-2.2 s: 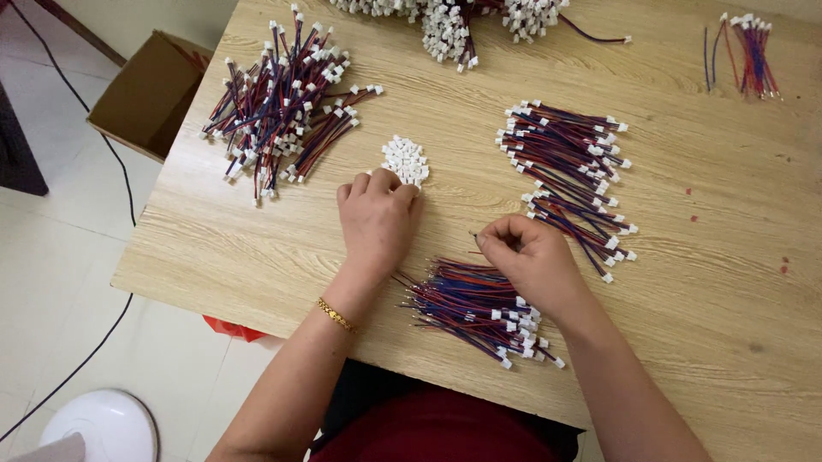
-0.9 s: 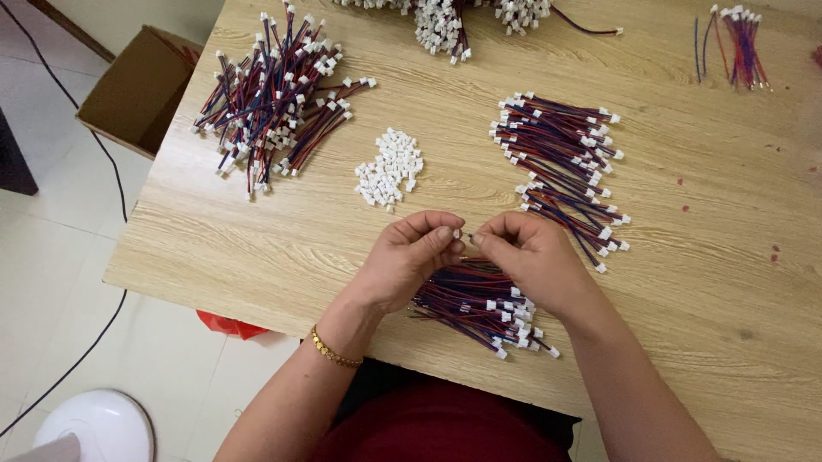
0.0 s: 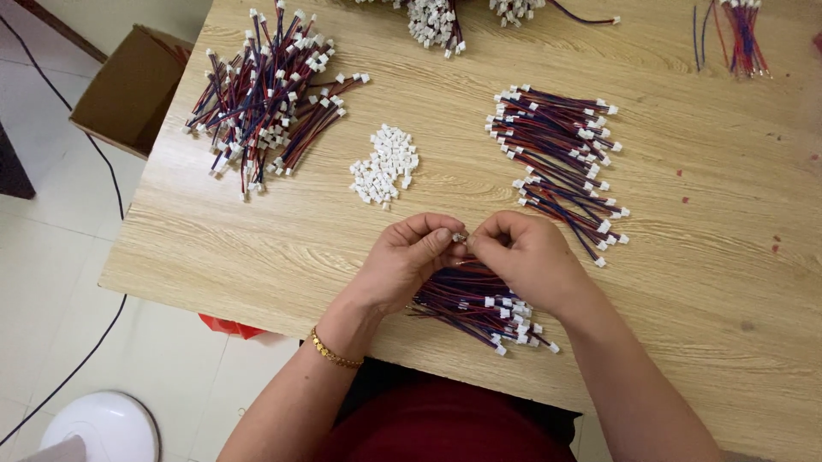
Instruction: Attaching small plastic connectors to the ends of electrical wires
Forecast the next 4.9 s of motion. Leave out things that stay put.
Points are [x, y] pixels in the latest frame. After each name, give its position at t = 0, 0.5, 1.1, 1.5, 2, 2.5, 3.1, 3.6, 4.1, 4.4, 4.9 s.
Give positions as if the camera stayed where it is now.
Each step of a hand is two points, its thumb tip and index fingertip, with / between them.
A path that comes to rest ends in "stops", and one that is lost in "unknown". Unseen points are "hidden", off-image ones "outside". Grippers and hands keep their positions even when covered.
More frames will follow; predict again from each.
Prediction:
red and blue wire pair: [470, 241] [467, 241] [470, 234] [472, 226] [478, 227] [482, 225] [480, 226] [483, 222] [487, 254] [489, 240] [515, 236]
small white plastic connector: [457, 237] [459, 238] [462, 231] [464, 227] [467, 221] [469, 222] [467, 224] hidden hidden hidden hidden
left hand: [450, 231]/[460, 226] [452, 236]/[457, 228] [461, 232]/[464, 228] [461, 224]/[466, 221] [458, 213]/[466, 212] [460, 216]/[468, 213] [457, 217]/[467, 216] [472, 221]/[476, 216] [472, 256]/[468, 241] [473, 262]/[472, 227] [514, 242]/[514, 234]
right hand: [474, 244]/[474, 246] [467, 245]/[474, 245] [471, 240]/[475, 243] [475, 229]/[476, 234] [481, 232]/[478, 228] [485, 227]/[491, 231] [489, 227]/[496, 234] [482, 226]/[490, 229] [531, 254]/[526, 244] [529, 251]/[527, 243] [530, 247]/[519, 235]

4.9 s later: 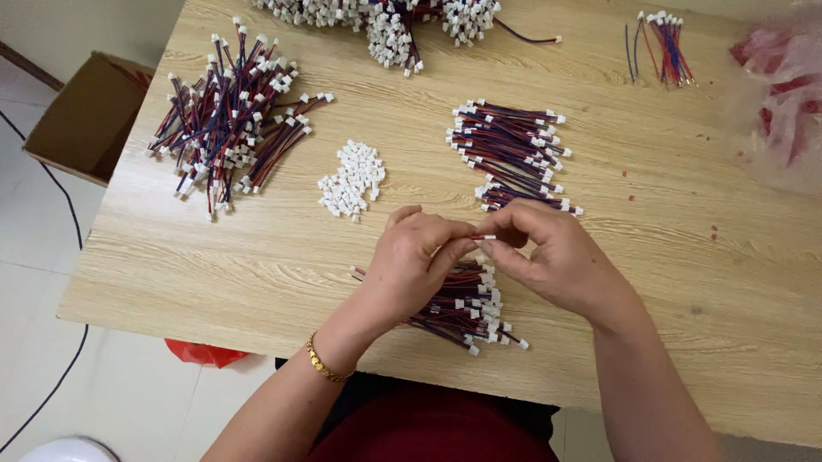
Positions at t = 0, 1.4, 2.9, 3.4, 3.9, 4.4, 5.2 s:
red and blue wire pair: [475, 237] [449, 239] [441, 233] [447, 238] [441, 247] stops
left hand: [475, 243]/[475, 236] [411, 232]/[419, 237] [376, 206]/[370, 198] [396, 213]/[398, 214] [415, 235]/[426, 229] [417, 236]/[430, 233] [427, 242]/[437, 237]
right hand: [489, 247]/[478, 236] [458, 246]/[455, 246] [446, 239]/[443, 240] [447, 241]/[452, 244] [444, 250]/[447, 252] stops

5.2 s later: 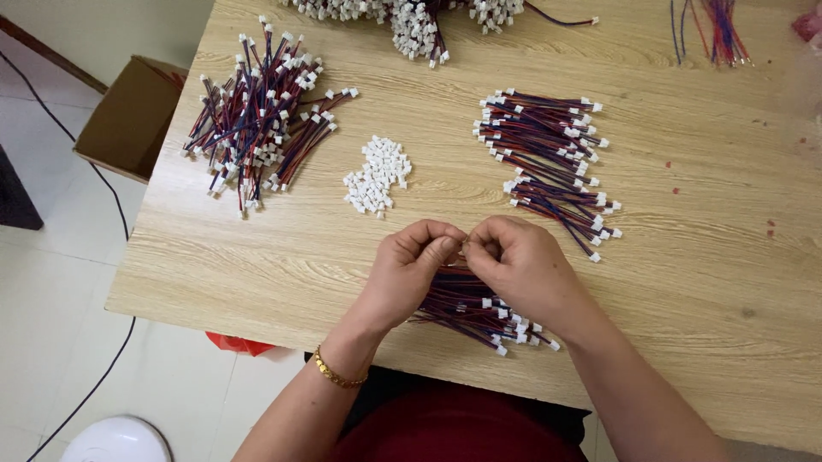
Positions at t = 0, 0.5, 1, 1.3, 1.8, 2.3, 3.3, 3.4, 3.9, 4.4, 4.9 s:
red and blue wire pair: [465, 244] [468, 237] [472, 230] [468, 228] [467, 222] [472, 224] hidden hidden hidden hidden hidden
red and blue wire pair: hidden hidden hidden hidden hidden hidden [481, 259] [481, 260] [494, 236] [504, 241] [501, 229]
small white plastic connector: [457, 237] [460, 236] [461, 227] [461, 221] [458, 220] [462, 222] hidden hidden hidden hidden hidden
left hand: [453, 238]/[463, 233] [452, 231]/[459, 225] [462, 225]/[467, 221] [453, 217]/[461, 216] [447, 216]/[458, 215] [453, 220]/[461, 216] [467, 272]/[464, 256] [465, 273]/[465, 256] [501, 259]/[489, 208] [495, 251]/[506, 239] [449, 239]/[453, 242]
right hand: [467, 250]/[473, 254] [472, 240]/[477, 243] [479, 234]/[481, 240] [468, 232]/[465, 226] [468, 231]/[473, 229] [480, 225]/[482, 229] [509, 261]/[510, 246] [507, 258]/[507, 252] [527, 239]/[522, 235] [520, 235]/[519, 224] [553, 211]/[560, 192]

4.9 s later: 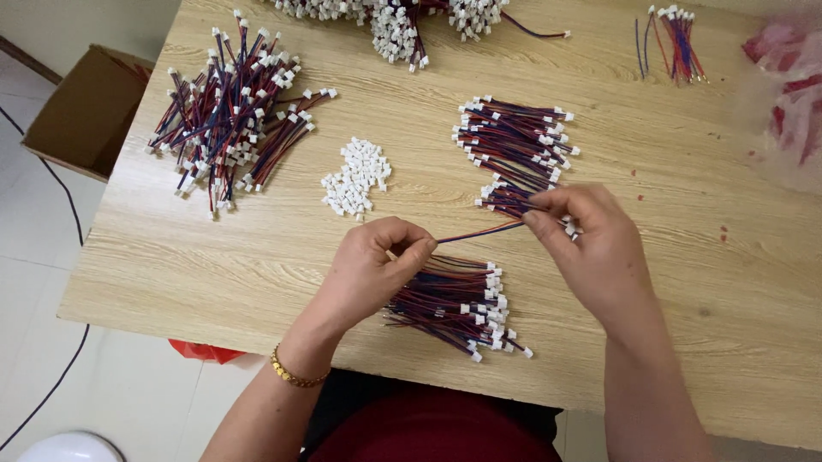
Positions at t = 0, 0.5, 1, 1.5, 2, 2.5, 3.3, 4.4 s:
red and blue wire pair: [479, 232] [451, 251] [452, 241] [445, 245] [456, 237] [456, 240] [451, 249] [449, 246]
left hand: [428, 242]/[431, 246] [436, 249]/[442, 251] [439, 240]/[441, 237] [435, 244]/[435, 241] [381, 187]/[383, 180] [411, 212]/[413, 209] [440, 249]/[443, 244] [437, 240]/[443, 242]
right hand: [529, 215]/[535, 197] [457, 249]/[457, 252] [464, 244]/[461, 247] [453, 248]/[445, 242] [460, 241]/[460, 243] [456, 235]/[453, 239] [453, 252]/[457, 250] [453, 247]/[457, 247]

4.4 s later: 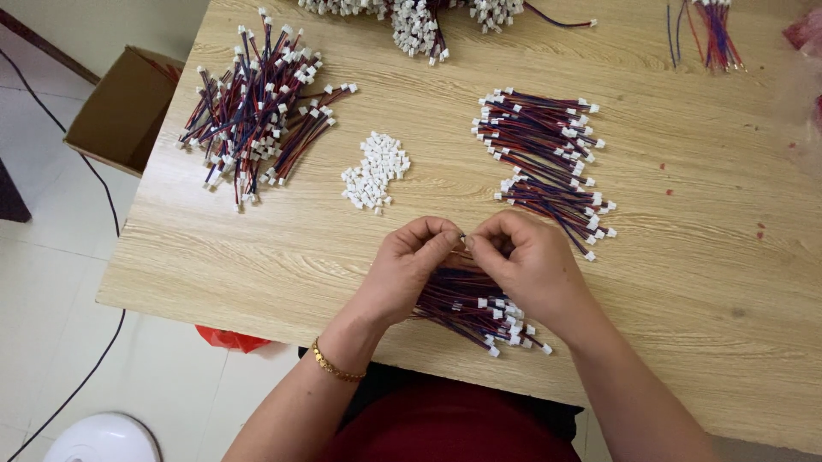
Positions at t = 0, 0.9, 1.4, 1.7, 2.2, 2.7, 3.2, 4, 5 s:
red and blue wire pair: [467, 240] [469, 244] [468, 245] [467, 243] [468, 228] [468, 229] [470, 228] [537, 218] [532, 220]
red and blue wire pair: hidden hidden hidden hidden hidden hidden hidden [481, 257] [512, 235]
small white plastic connector: [462, 239] [455, 239] [458, 240] [461, 242] [455, 226] [455, 227] [458, 226] [495, 214] [497, 217]
left hand: [455, 235]/[461, 237] [450, 238]/[456, 229] [456, 242]/[461, 233] [459, 242]/[461, 237] [449, 222]/[454, 217] [450, 226]/[455, 218] [453, 225]/[458, 219] [471, 257]/[468, 241] [500, 236]/[510, 233]
right hand: [471, 241]/[476, 241] [472, 246]/[474, 249] [471, 250]/[476, 252] [472, 244]/[476, 247] [464, 232]/[459, 233] [469, 236]/[476, 239] [474, 229]/[479, 236] [519, 221]/[526, 211] [532, 237]/[527, 224]

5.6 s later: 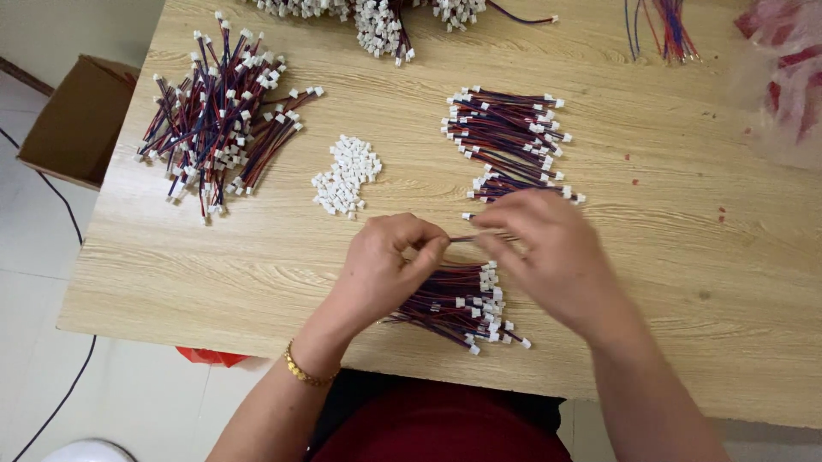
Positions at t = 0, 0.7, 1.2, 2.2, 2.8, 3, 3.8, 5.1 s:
red and blue wire pair: [467, 237] [448, 232] stops
left hand: [440, 242]/[442, 253] [428, 236]/[431, 233] [429, 232]/[433, 233] [432, 226]/[437, 227] [430, 228]/[435, 228] [434, 230]/[437, 227] [430, 229]/[434, 224] [388, 211]/[389, 205]
right hand: [478, 241]/[474, 222] [462, 241]/[458, 243] [454, 245]/[451, 245] [455, 237]/[458, 237] [459, 238]/[457, 237] [458, 238]/[456, 237] [449, 233]/[446, 230] [451, 237]/[450, 242]

